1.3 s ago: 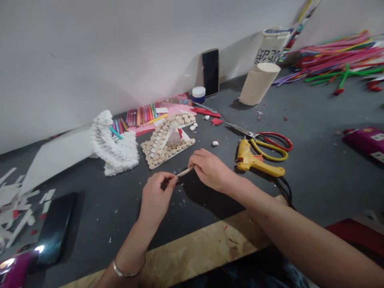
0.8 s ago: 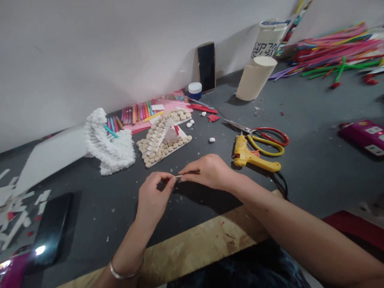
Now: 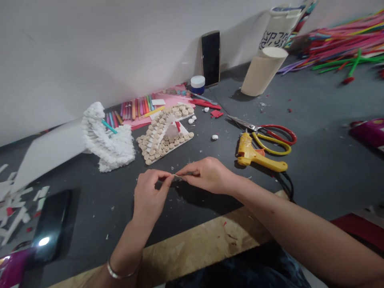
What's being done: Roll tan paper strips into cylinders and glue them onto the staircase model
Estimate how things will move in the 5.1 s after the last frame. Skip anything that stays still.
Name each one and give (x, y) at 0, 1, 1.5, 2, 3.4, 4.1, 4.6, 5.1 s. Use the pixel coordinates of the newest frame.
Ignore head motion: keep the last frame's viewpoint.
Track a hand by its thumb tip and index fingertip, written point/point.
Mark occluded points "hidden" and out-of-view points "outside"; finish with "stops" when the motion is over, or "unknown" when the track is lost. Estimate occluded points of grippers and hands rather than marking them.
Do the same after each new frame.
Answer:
left hand: (171, 175)/(170, 178) (169, 174)/(169, 174) (169, 173)/(170, 174) (171, 171)/(172, 169) (171, 174)/(177, 169) (173, 174)/(174, 166) (173, 173)/(175, 170) (175, 176)/(175, 173)

